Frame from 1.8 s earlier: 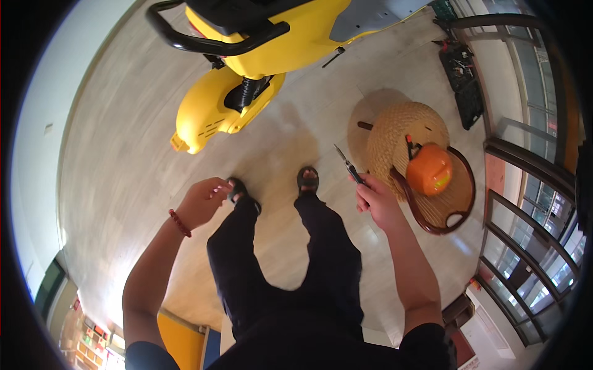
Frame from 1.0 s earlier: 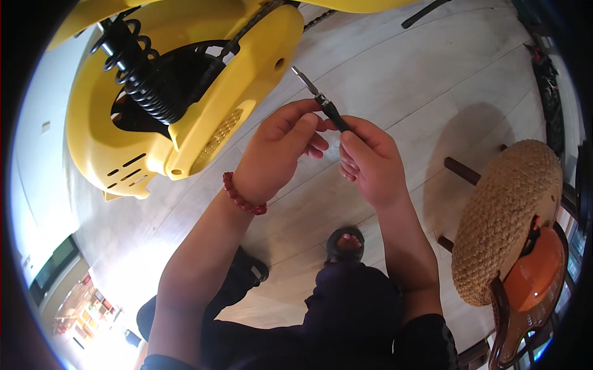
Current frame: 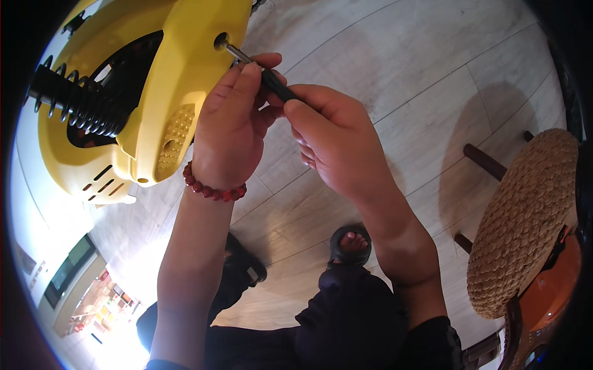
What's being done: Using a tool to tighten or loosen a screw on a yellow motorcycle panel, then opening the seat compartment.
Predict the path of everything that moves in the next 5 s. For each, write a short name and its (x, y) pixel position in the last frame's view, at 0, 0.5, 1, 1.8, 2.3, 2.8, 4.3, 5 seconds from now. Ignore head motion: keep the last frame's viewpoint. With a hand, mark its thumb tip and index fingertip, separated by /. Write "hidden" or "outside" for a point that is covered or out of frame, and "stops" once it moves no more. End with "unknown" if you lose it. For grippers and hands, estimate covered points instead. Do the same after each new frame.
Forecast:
black L-shaped socket screwdriver: (276, 86) (270, 89) (269, 88) (272, 71) (263, 77) (274, 89) (284, 80) (284, 93)
left hand: (243, 71)/(277, 60) (244, 71)/(271, 66) (240, 67)/(268, 67) (239, 54)/(273, 52) (232, 63)/(268, 57) (235, 57)/(271, 55) (254, 61)/(271, 67) (250, 58)/(273, 60)
right hand: (294, 105)/(274, 115) (287, 108)/(266, 111) (293, 97)/(260, 105) (291, 90)/(282, 116) (285, 112)/(288, 92) (299, 106)/(304, 140) (304, 114)/(291, 79) (300, 124)/(308, 114)

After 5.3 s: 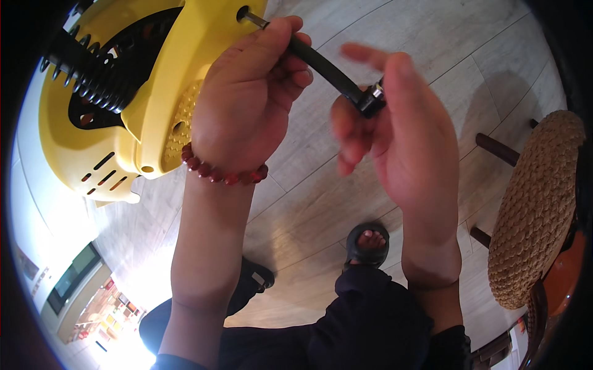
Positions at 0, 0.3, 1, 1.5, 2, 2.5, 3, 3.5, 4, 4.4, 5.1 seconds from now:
black L-shaped socket screwdriver: (312, 58) (316, 51) (313, 56) (308, 54) (314, 56) (319, 55) (320, 42) (311, 56) (329, 49) (313, 65) (316, 48)
left hand: (269, 26)/(296, 28) (282, 26)/(305, 29) (276, 28)/(298, 27) (264, 24)/(311, 20) (271, 30)/(309, 21) (274, 26)/(310, 25) (261, 27)/(304, 22) (265, 31)/(302, 23) (287, 23)/(307, 20) (286, 25)/(306, 23) (281, 22)/(304, 17)
right hand: (386, 63)/(341, 59) (325, 81)/(333, 42) (334, 85)/(331, 67) (339, 74)/(337, 71) (365, 57)/(323, 87) (357, 58)/(319, 60) (371, 35)/(321, 43) (325, 79)/(330, 66) (386, 53)/(312, 57) (330, 83)/(320, 46) (330, 71)/(319, 35)

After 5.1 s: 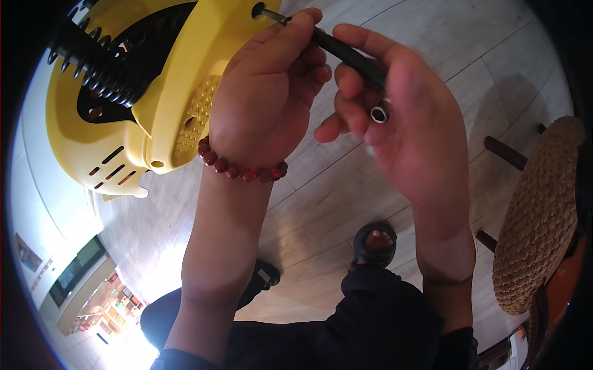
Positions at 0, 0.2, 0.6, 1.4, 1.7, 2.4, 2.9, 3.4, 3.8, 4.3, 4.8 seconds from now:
left hand: (297, 19)/(320, 14) (303, 26)/(322, 26) (282, 27)/(321, 18) (284, 22)/(323, 16) (280, 23)/(321, 15) (284, 24)/(324, 19) (277, 23)/(323, 15) (282, 24)/(322, 17) (280, 20)/(324, 14) (286, 19)/(308, 11) (286, 22)/(317, 22)
right hand: (348, 69)/(337, 33) (355, 59)/(326, 56) (353, 57)/(339, 34) (415, 45)/(375, 46) (362, 68)/(340, 88) (338, 76)/(335, 53) (339, 73)/(335, 58) (400, 52)/(348, 78) (350, 86)/(353, 66) (395, 35)/(338, 58) (365, 70)/(354, 45)

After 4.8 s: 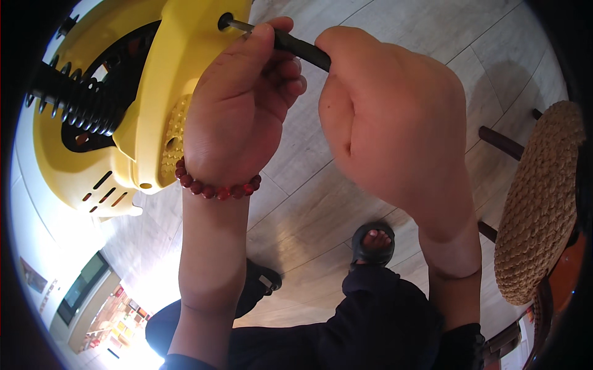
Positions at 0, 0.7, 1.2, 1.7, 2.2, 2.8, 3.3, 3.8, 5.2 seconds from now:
black L-shaped socket screwdriver: (300, 48) (298, 55) (292, 55) (310, 53) (299, 63) (308, 54) (277, 62) (304, 154) (225, 172)
left hand: (256, 32)/(289, 28) (255, 28)/(287, 15) (253, 27)/(286, 20) (256, 26)/(283, 18) (257, 25)/(290, 19) (260, 26)/(290, 18) (247, 41)/(284, 29) (261, 121)/(286, 105) (193, 151)/(219, 137)
right hand: (341, 75)/(327, 49) (314, 86)/(311, 51) (308, 82)/(310, 52) (361, 40)/(319, 53) (305, 104)/(311, 59) (322, 87)/(321, 78) (305, 105)/(306, 87) (317, 178)/(312, 170) (239, 192)/(240, 200)

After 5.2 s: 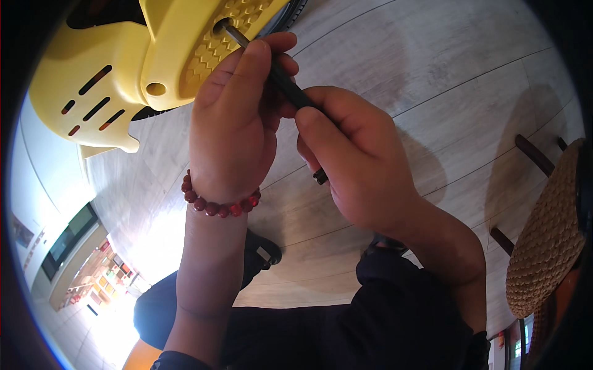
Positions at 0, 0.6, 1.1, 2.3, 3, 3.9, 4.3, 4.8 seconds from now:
black L-shaped socket screwdriver: (287, 87) (282, 90) (282, 87) (277, 101) (285, 90) (280, 103) (274, 102) (297, 86)
left hand: (249, 48)/(288, 43) (239, 52)/(283, 48) (243, 47)/(283, 47) (243, 41)/(277, 38) (236, 60)/(265, 42) (235, 63)/(265, 43) (235, 67)/(261, 37) (244, 61)/(269, 35)
right hand: (306, 117)/(296, 133) (305, 110)/(294, 140) (302, 106)/(275, 121) (275, 159)/(295, 122) (289, 154)/(298, 88) (308, 141)/(292, 159) (299, 160)/(306, 108) (310, 140)/(317, 121)

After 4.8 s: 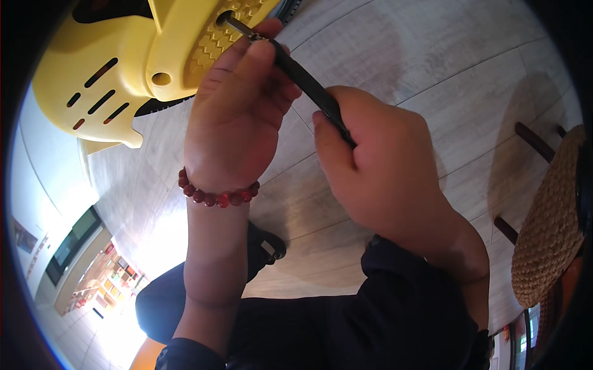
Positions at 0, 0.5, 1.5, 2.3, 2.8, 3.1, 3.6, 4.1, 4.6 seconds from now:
black L-shaped socket screwdriver: (298, 75) (286, 76) (288, 83) (300, 69) (290, 83) (293, 79) (288, 66) (294, 75) (309, 62)
left hand: (247, 52)/(270, 28) (236, 61)/(270, 22) (243, 63)/(265, 32) (245, 51)/(272, 20) (247, 63)/(268, 28) (252, 60)/(270, 23) (255, 52)/(280, 21) (249, 61)/(273, 28) (253, 37)/(274, 25)
right hand: (313, 126)/(319, 108) (327, 108)/(310, 125) (363, 79)/(320, 99) (323, 112)/(319, 74) (322, 128)/(316, 116) (321, 134)/(326, 76) (315, 125)/(308, 72) (331, 124)/(324, 79) (325, 117)/(324, 65)

